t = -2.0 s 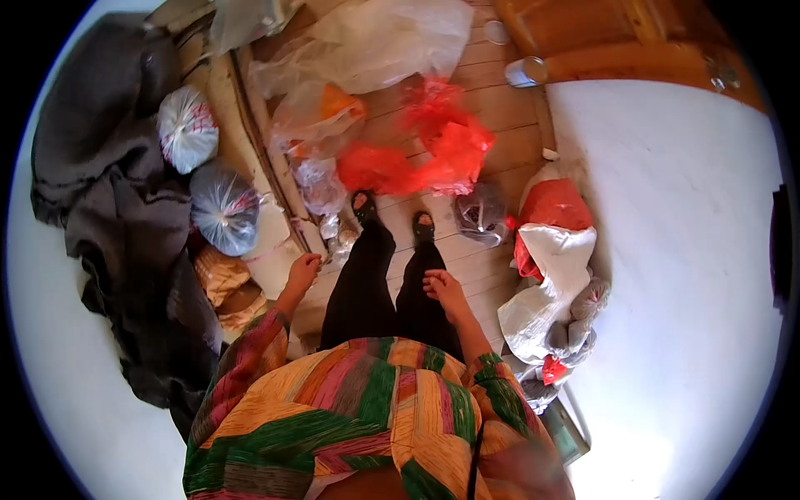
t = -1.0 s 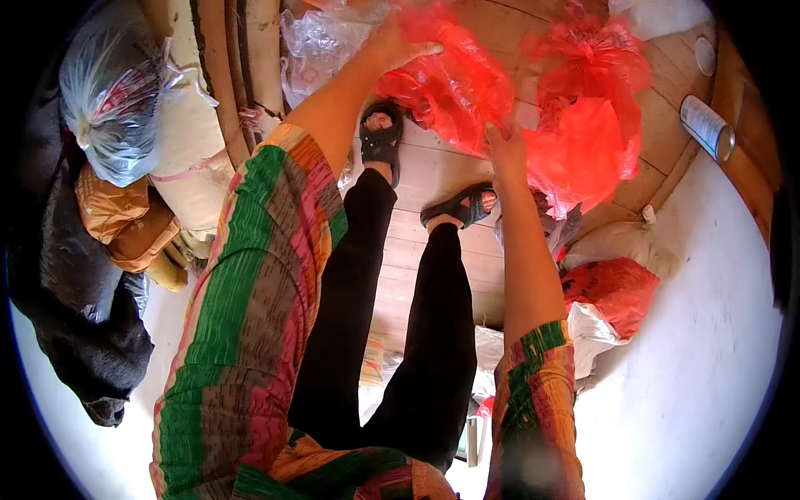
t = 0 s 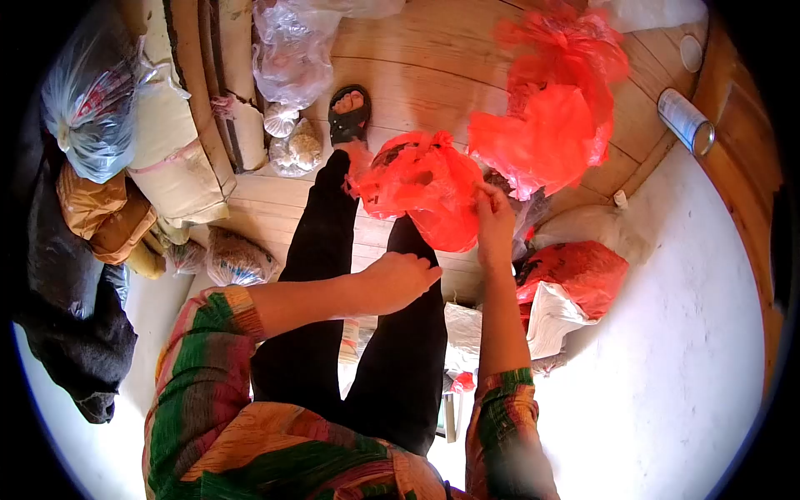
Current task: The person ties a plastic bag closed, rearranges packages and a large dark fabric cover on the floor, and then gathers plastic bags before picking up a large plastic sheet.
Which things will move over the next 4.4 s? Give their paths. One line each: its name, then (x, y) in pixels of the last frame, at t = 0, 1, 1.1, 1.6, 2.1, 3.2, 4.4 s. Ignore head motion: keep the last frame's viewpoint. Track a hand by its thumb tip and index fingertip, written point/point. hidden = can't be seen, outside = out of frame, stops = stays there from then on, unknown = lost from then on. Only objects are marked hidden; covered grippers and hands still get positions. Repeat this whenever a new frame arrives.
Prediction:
red plastic bag with black print: (422, 185) (445, 201) (452, 200) (468, 191) (491, 230) (493, 147) hidden
red plastic bag: (544, 135) (544, 135) (544, 135) (553, 127) (555, 124) (583, 143) hidden
left hand: (422, 285)/(434, 264) (439, 181)/(447, 167) (449, 177)/(453, 163) (446, 180)/(450, 167) (463, 220)/(470, 210) (574, 131)/(574, 128) unknown
right hand: (480, 191)/(475, 181) (519, 182)/(542, 177) (543, 181)/(567, 186) (552, 156)/(556, 131) (604, 116)/(604, 109) (588, 182)/(593, 168) unknown

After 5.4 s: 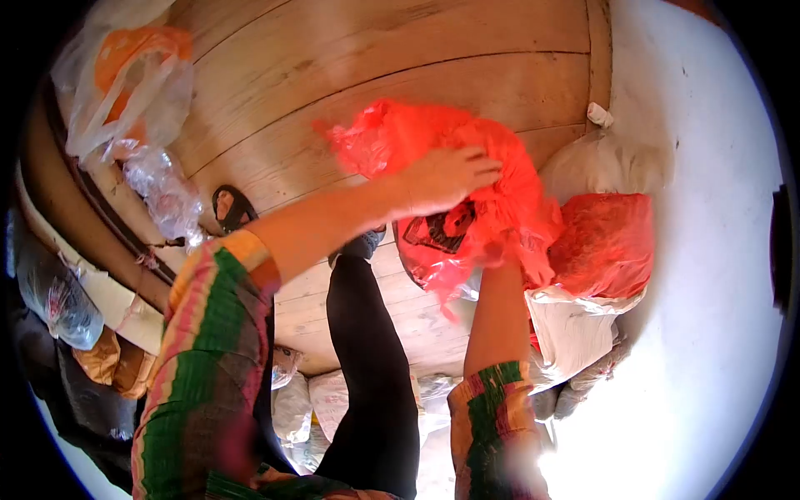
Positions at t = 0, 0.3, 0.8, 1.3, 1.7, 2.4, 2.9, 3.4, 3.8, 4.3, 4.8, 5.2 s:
red plastic bag with black print: (456, 194) (443, 237) (393, 369) (378, 413) (294, 420) (185, 397) (231, 449) (226, 477) (214, 488) (178, 469) outside hidden
left hand: (461, 180)/(498, 170) (442, 262)/(482, 232) (399, 429)/(421, 399) (322, 456)/(346, 420) (288, 422)/(302, 414) (151, 400)/(172, 376) (222, 441)/(244, 429) (207, 483)/(226, 465) outside/(230, 488) (233, 498)/(226, 494) unknown
right hand: (511, 184)/(506, 167) (498, 261)/(486, 231) (443, 389)/(429, 362) (386, 421)/(389, 393) (296, 434)/(310, 409) (275, 470)/(305, 453) (236, 499)/(221, 475) outside/(334, 492) outside/(240, 496) (174, 492)/(185, 460) outside/(148, 497) unknown

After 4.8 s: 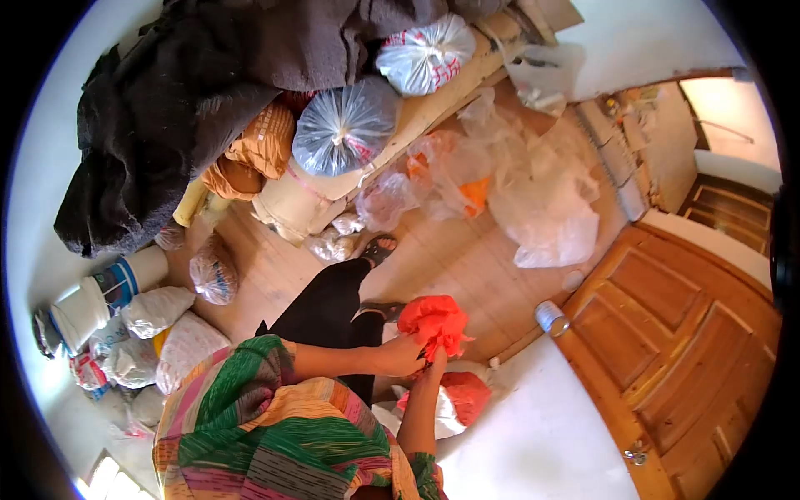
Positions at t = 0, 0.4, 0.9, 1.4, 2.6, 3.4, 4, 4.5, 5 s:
red plastic bag with black print: (434, 325) (485, 381) (482, 430) (531, 427) (633, 361) (602, 345) (600, 326) (599, 320) (596, 318)
large translucent plastic sheet: (544, 200) (544, 200) (544, 200) (544, 200) (544, 200) (539, 215) (495, 247) (465, 252) (440, 226)
left hand: (425, 356)/(423, 344) (369, 301)/(374, 292) (386, 317)/(392, 307) (503, 370)/(503, 359) (598, 272)/(590, 266) (600, 209)/(607, 200) (532, 274)/(531, 272) (466, 243)/(466, 242) (443, 122)/(437, 114)
right hand: (438, 341)/(440, 330) (497, 378)/(492, 367) (494, 434)/(494, 425) (537, 436)/(536, 423) (643, 364)/(636, 353) (607, 347)/(603, 341) (604, 328)/(599, 321) (603, 320)/(597, 317) (601, 320)/(595, 316)

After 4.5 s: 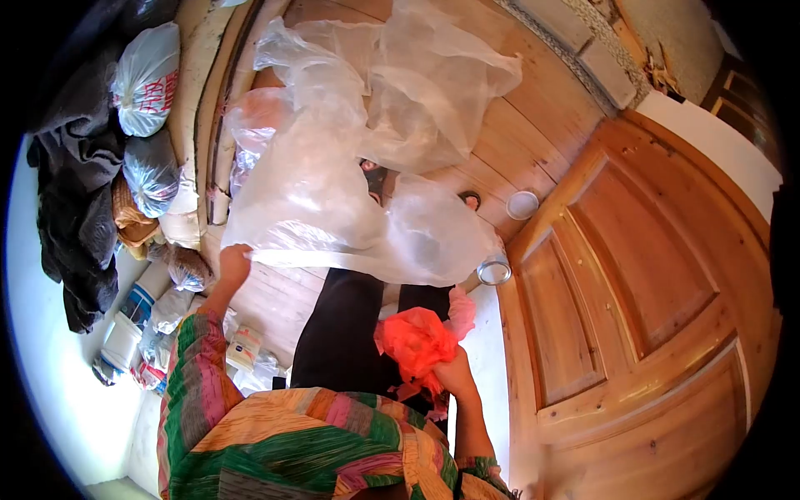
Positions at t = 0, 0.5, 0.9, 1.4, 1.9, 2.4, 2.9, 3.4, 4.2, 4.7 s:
red plastic bag with black print: (418, 346) (422, 339) (409, 334) (426, 331) (439, 321) (436, 313) (444, 302) (438, 301) (449, 305) (477, 345)
large translucent plastic sheet: (338, 206) (302, 186) (342, 104) (398, 100) (418, 107) (430, 128) (394, 137) (364, 133) (393, 138) (333, 46)
left hand: (234, 250)/(239, 246) (171, 147)/(169, 139) (230, 13)/(207, 4) (290, 141)/(270, 145) (393, 158)/(393, 154) (479, 130)/(501, 127) (428, 154)/(428, 150) (358, 182)/(365, 176) (431, 114)/(435, 108) (256, 53)/(260, 20)
right hand: (422, 350)/(425, 337) (425, 346)/(430, 331) (412, 340)/(418, 324) (431, 335)/(434, 321) (441, 327)/(445, 314) (439, 317)/(441, 305) (454, 304)/(453, 293) (452, 305)/(446, 296) (470, 310)/(459, 304) (500, 351)/(488, 336)

